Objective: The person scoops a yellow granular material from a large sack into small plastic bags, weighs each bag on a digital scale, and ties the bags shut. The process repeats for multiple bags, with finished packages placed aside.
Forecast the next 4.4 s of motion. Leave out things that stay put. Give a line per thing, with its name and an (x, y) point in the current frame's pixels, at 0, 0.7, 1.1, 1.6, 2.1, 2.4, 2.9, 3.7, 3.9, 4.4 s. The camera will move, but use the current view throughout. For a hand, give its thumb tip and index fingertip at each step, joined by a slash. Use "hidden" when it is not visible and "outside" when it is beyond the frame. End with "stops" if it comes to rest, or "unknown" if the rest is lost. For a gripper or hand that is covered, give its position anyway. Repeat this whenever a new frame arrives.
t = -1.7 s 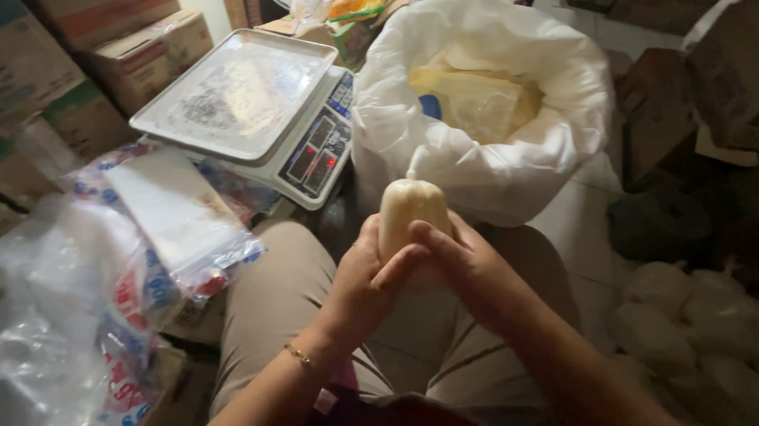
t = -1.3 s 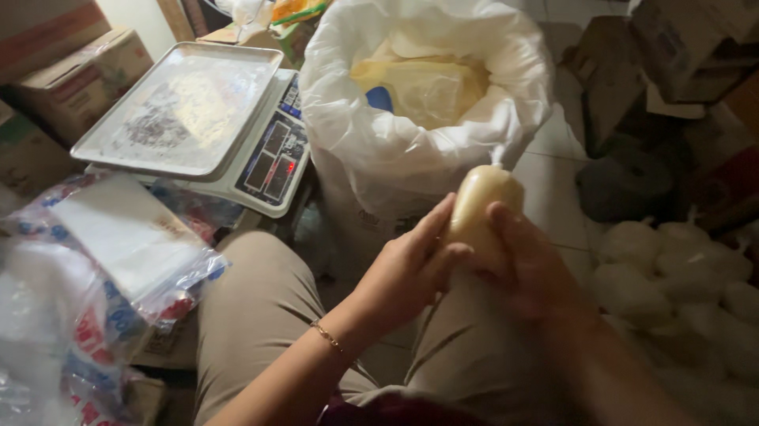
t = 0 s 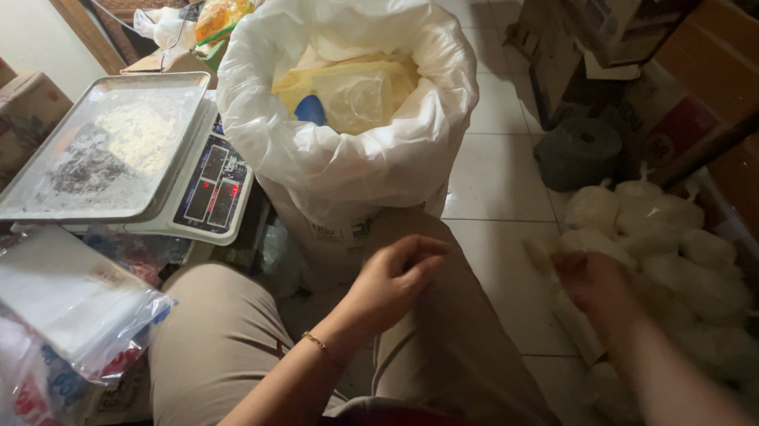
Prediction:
knotted plastic bag of yellow granules: (549, 259) (506, 275) (506, 275) hidden hidden hidden hidden hidden hidden hidden
small open clear plastic bag: hidden hidden hidden hidden (64, 299) (54, 302) (152, 269) (254, 282) (219, 267) (259, 250)
left hand: (436, 262)/(446, 252) (212, 290)/(210, 274) (129, 373)/(132, 354) (125, 348)/(104, 328) (123, 334)/(109, 337) (110, 329)/(114, 336) (160, 274)/(159, 275) (237, 247)/(263, 282) (208, 248)/(208, 274) (230, 251)/(247, 247)
right hand: (555, 260)/(561, 262) (366, 223)/(353, 216) (253, 300)/(237, 301) (253, 320)/(238, 324) (249, 324)/(237, 328) (252, 320)/(239, 322) (203, 262)/(203, 259) (260, 240)/(258, 224) (256, 271)/(221, 263) (271, 229)/(280, 223)

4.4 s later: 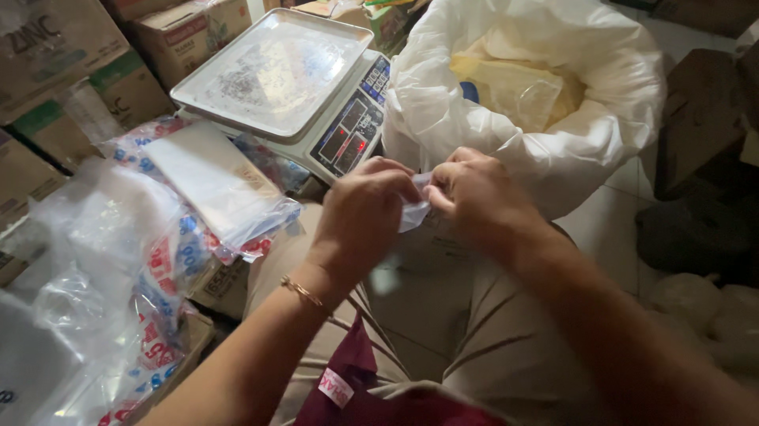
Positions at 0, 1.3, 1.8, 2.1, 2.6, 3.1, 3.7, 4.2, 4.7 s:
small open clear plastic bag: (414, 205) (397, 203) (399, 186) (395, 179) (396, 160) (381, 119) (393, 98) (387, 98) (381, 104)
clear plastic scoop container: (519, 93) (531, 67) (495, 69) (479, 70) (494, 67) (518, 42) (480, 6) outside outside
left hand: (399, 195)/(414, 198) (365, 177)/(382, 168) (368, 174)/(384, 159) (369, 169)/(385, 154) (369, 151)/(379, 133) (356, 82)/(364, 65) (387, 34)/(382, 45) (389, 21)/(392, 22) (382, 43)/(382, 50)
right hand: (427, 190)/(431, 188) (532, 79)/(579, 32) (497, 96)/(532, 43) (472, 88)/(498, 52) (507, 75)/(503, 82) (539, 72)/(538, 47) (521, 20)/outside outside outside

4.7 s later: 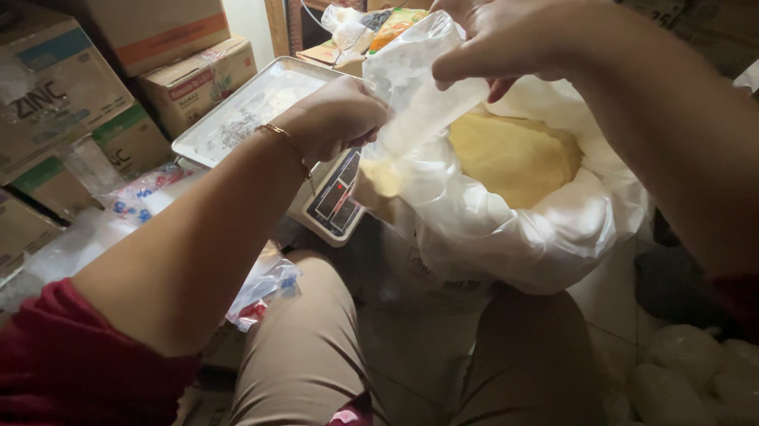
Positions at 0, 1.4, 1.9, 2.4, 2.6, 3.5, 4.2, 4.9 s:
small open clear plastic bag: (378, 178) (379, 175) (376, 172) (365, 174) (359, 175) (356, 169) (392, 137) (396, 135)
clear plastic scoop container: (423, 80) (536, 129) (455, 88) (424, 67) (416, 66) (507, 153) stops
left hand: (380, 121)/(379, 127) (377, 125)/(395, 118) (385, 113)/(388, 114) (369, 115)/(378, 114) (370, 112)/(371, 117) (375, 96)/(364, 107) (454, 58)/(447, 59) (422, 50)/(421, 65)
right hand: (449, 85)/(472, 61) (549, 147)/(538, 130) (482, 112)/(506, 36) (453, 87)/outside (443, 87)/outside (483, 111)/(485, 80) (486, 94)/(480, 79) (472, 97)/(460, 65)

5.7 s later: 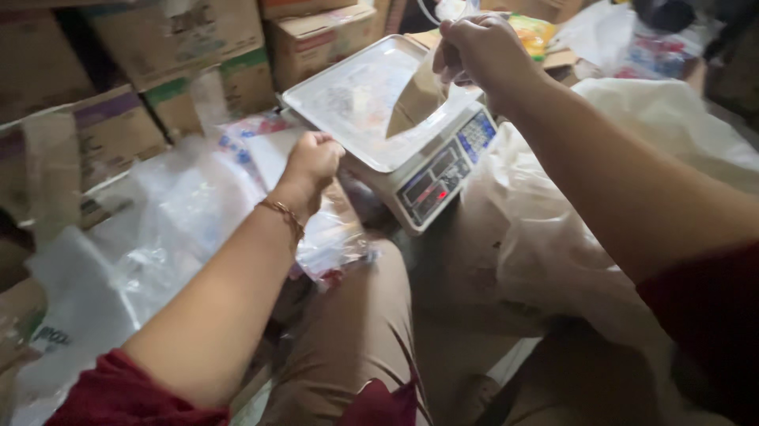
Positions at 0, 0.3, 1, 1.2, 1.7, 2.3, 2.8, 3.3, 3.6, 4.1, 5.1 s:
small open clear plastic bag: (421, 98) (365, 117) (378, 123) stops
blue plastic spoon: hidden hidden hidden hidden hidden (570, 180) (616, 149) (516, 143) (478, 166) (431, 143) (602, 95)
left hand: (339, 148)/(339, 139) (332, 172)/(329, 163) (374, 182)/(371, 163) (412, 197)/(411, 176) (450, 248)/(451, 231) (473, 254)/(474, 230) (462, 240)/(460, 214) (434, 213)/(431, 186) (421, 198)/(416, 178) (416, 185)/(410, 170) (379, 154)/(380, 139)
right hand: (446, 23)/(443, 56) (402, 99)/(389, 109) (561, 119)/(564, 105) (622, 139)/(627, 157) (568, 208)/(580, 208) (581, 192)/(578, 189) (645, 185)/(626, 186) (578, 179)/(549, 163) (519, 188)/(505, 174) (466, 147)/(457, 145) (634, 147)/(621, 118)

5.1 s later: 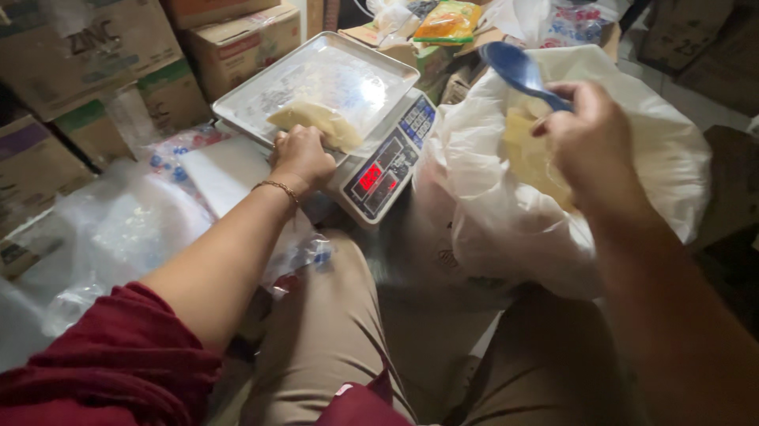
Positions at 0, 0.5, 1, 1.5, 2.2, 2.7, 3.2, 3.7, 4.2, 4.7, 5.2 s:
blue plastic spoon: (519, 73) (557, 120) (529, 147) (510, 164) (549, 103) (418, 124) (364, 129) (378, 118) (551, 76) (524, 133) (506, 158)
left hand: (324, 156)/(323, 142) (334, 177)/(333, 153) (370, 242)/(381, 214) (372, 252)/(381, 224) (369, 248)/(379, 224) (369, 247)/(376, 222) (370, 247)/(374, 221) (368, 243)/(374, 221) (369, 249)/(375, 223) stops
right hand: (554, 119)/(540, 94) (594, 148)/(579, 137) (548, 163)/(549, 160) (520, 160)/(506, 164) (602, 140)/(582, 134) (454, 157)/(439, 152) (392, 144)/(384, 143) (408, 139)/(403, 134) (581, 117)/(568, 108) (541, 156)/(539, 150) (523, 165)/(516, 175)

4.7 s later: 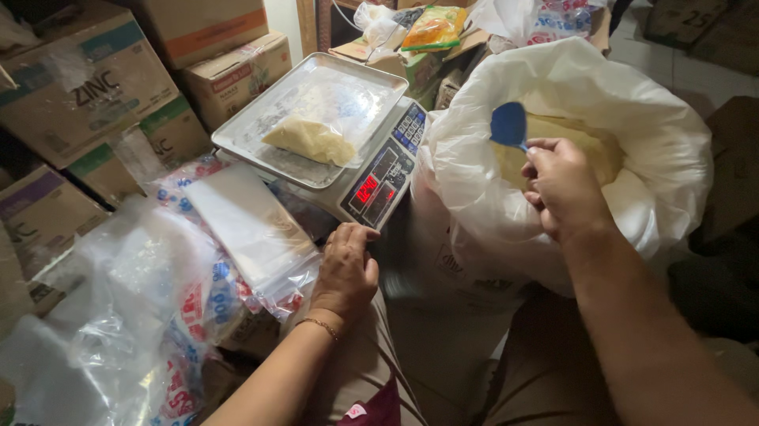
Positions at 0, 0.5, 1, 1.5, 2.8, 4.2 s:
blue plastic spoon: (511, 128) (499, 153) (531, 135) (525, 96) (363, 151) (404, 161)
right hand: (531, 149)/(529, 143) (516, 159)/(510, 170) (573, 151)/(565, 160) (581, 123)/(566, 126) (394, 177)/(384, 174) (442, 190)/(433, 188)

